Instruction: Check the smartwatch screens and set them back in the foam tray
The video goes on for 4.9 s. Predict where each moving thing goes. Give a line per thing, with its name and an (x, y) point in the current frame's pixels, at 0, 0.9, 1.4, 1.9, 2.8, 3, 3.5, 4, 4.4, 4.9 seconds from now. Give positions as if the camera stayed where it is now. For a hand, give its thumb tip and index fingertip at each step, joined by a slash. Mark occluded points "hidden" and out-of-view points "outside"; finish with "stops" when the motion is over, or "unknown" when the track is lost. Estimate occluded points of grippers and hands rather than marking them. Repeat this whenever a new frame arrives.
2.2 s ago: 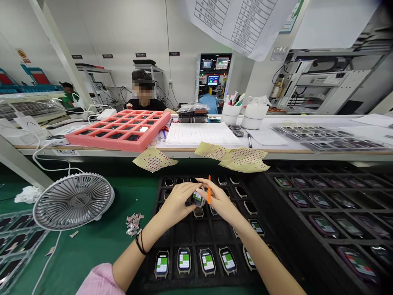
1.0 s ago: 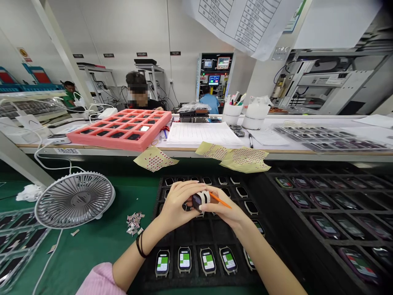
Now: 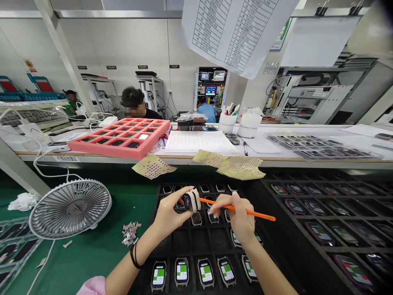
orange plastic stick: (238, 210) (241, 218) (238, 217) (241, 209) (216, 197) (220, 197) (191, 219) (239, 222) (264, 230) (262, 227)
strapless smartwatch: (190, 201) (191, 203) (191, 203) (192, 203) (191, 200) (183, 194) (168, 220) (165, 231) (162, 241) (162, 241)
strapless smartwatch: (197, 199) (198, 201) (198, 201) (200, 200) (200, 199) (201, 198) (180, 229) (183, 240) stops
strapless smartwatch: (236, 238) (236, 238) (236, 238) (236, 238) (236, 238) (236, 238) (236, 238) (238, 238) (240, 238) (233, 223)
left hand: (191, 205)/(193, 189) (192, 208)/(195, 190) (192, 208)/(195, 191) (191, 209)/(194, 190) (195, 209)/(192, 191) (188, 202)/(182, 184) (170, 226)/(172, 211) (186, 241)/(190, 232) (239, 251)/(238, 233) (233, 236)/(231, 219)
right hand: (233, 194)/(212, 210) (235, 200)/(211, 216) (232, 201)/(210, 217) (235, 195)/(214, 209) (201, 195)/(215, 201) (203, 195)/(218, 201) (179, 225)/(190, 225) (227, 221)/(229, 227) (253, 226)/(251, 224) (252, 221)/(251, 225)

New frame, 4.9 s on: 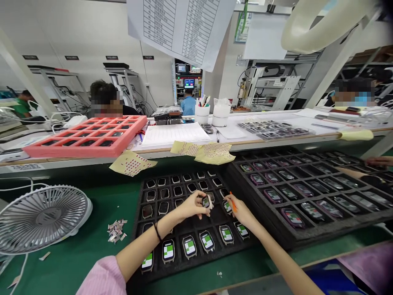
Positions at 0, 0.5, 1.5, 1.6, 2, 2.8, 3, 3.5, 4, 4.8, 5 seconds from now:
orange plastic stick: (233, 202) (206, 183) (190, 177) stops
strapless smartwatch: (206, 202) (169, 195) (161, 185) stops
strapless smartwatch: (228, 206) (188, 187) (172, 180) stops
left hand: (210, 213)/(208, 200) (175, 188)/(177, 187) (166, 183)/(168, 180) (167, 184)/(169, 180) (164, 183)/(169, 181) (164, 185)/(167, 179) stops
right hand: (225, 198)/(225, 201) (193, 185)/(191, 181) (179, 180)/(177, 176) (179, 180)/(177, 177) (181, 178)/(178, 177) (181, 182)/(177, 176) (179, 187)/(177, 176) (179, 183)/(176, 177) (178, 186)/(177, 177) (179, 180)/(178, 178) (178, 184)/(177, 177)

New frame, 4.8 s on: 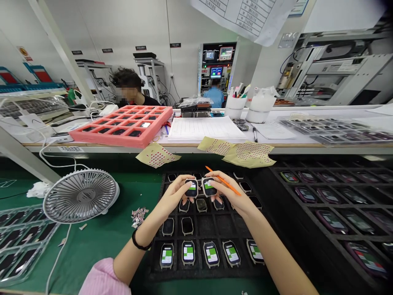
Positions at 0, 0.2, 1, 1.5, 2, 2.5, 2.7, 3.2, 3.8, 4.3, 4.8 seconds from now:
orange plastic stick: (223, 181) (223, 181) (223, 181) (224, 181) (223, 181) (224, 180) (224, 180) (224, 180) (222, 185) (212, 188) (221, 196)
strapless smartwatch: (192, 188) (191, 186) (191, 186) (190, 189) (188, 189) (191, 184) (191, 184) (189, 185) (195, 188) (195, 195) (198, 203)
strapless smartwatch: (209, 186) (208, 185) (207, 184) (211, 185) (211, 187) (213, 185) (213, 185) (213, 185) (206, 188) (202, 193) (206, 200)
left hand: (193, 182)/(195, 180) (195, 185)/(194, 178) (195, 187)/(194, 175) (197, 186)/(195, 181) (196, 185)/(195, 180) (193, 186)/(192, 170) (195, 188)/(193, 170) (189, 178)/(193, 173) (199, 197)/(200, 178) (196, 198)/(202, 186) (199, 206)/(206, 189)
right hand: (209, 182)/(206, 179) (208, 185)/(206, 178) (208, 189)/(206, 176) (208, 185)/(207, 178) (207, 186)/(206, 178) (209, 181)/(207, 177) (210, 178)/(207, 177) (211, 178)/(208, 177) (206, 180)/(201, 178) (199, 195)/(194, 181) (207, 203)/(195, 185)

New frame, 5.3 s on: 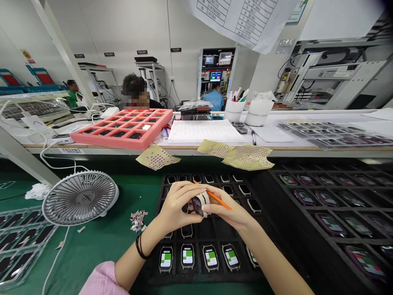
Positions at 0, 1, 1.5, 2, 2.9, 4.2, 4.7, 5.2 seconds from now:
orange plastic stick: (219, 199) (258, 211) (261, 224) (259, 227) (217, 192) (228, 190) (235, 225) (227, 227)
strapless smartwatch: (198, 205) (198, 205) (198, 208) (198, 208) (197, 195) (183, 186) (208, 225) (205, 228)
strapless smartwatch: (206, 200) (205, 202) (207, 205) (206, 204) (205, 194) (207, 189) (221, 223) (223, 230)
left hand: (197, 208)/(206, 192) (196, 210)/(204, 191) (199, 213)/(206, 193) (197, 211)/(206, 192) (203, 203)/(201, 182) (192, 193)/(183, 176) (207, 231)/(211, 221) (198, 236)/(197, 227)
right hand: (201, 208)/(192, 187) (257, 197)/(230, 210) (260, 207)/(230, 221) (253, 210)/(222, 220) (201, 201)/(218, 198) (209, 189)/(227, 200) (220, 220)/(234, 233) (220, 231)/(220, 234)

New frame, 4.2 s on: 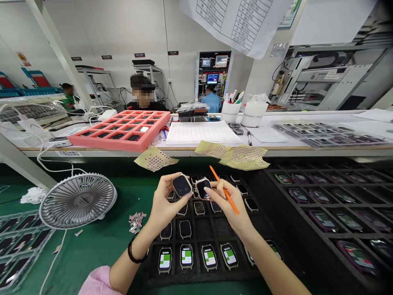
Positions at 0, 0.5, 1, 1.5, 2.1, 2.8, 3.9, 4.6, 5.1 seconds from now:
orange plastic stick: (224, 189) (233, 224) (225, 227) (200, 251) (188, 252) (186, 251) (218, 176) (218, 179) (219, 179)
strapless smartwatch: (181, 186) (207, 225) (203, 228) stops
strapless smartwatch: (204, 188) (218, 222) (221, 229) stops
strapless smartwatch: (165, 260) (165, 260) (165, 260) (165, 261) (165, 263) (195, 202) (194, 189) stops
strapless smartwatch: (186, 256) (186, 256) (186, 256) (185, 258) (180, 261) (183, 259) (208, 178) (206, 185) (208, 185)
left hand: (190, 193)/(181, 176) (205, 231)/(209, 220) (196, 236)/(195, 227) (165, 257)/(165, 248) (159, 282)/(172, 254) (200, 214)/(198, 192) (197, 185)/(199, 180) (195, 183)/(198, 177) (197, 190)/(198, 178)
right hand: (206, 189)/(224, 199) (218, 220)/(232, 232) (218, 231)/(218, 233) (192, 248)/(191, 256) (182, 250)/(176, 255) (178, 283)/(174, 251) (207, 182)/(206, 172) (209, 183)/(203, 177) (209, 182)/(205, 178)

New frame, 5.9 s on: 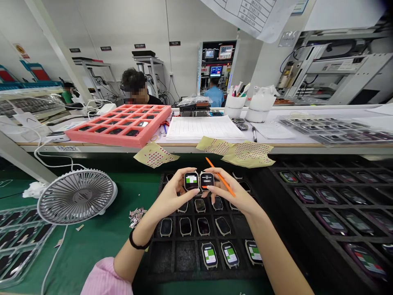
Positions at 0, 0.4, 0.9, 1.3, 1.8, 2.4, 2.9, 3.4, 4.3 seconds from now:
left hand: (198, 188)/(196, 171) (195, 182)/(198, 173) (198, 187)/(197, 173) (195, 177)/(198, 180) (194, 178)/(197, 173) (193, 177)/(199, 178) (197, 181)/(197, 174) (193, 178)/(197, 175) (197, 182)/(198, 179)
right hand: (209, 186)/(205, 172) (210, 183)/(206, 174) (209, 187)/(206, 173) (209, 176)/(208, 177) (209, 181)/(206, 174) (210, 176)/(206, 177) (207, 186)/(204, 174) (209, 181)/(205, 175) (205, 189)/(204, 177)

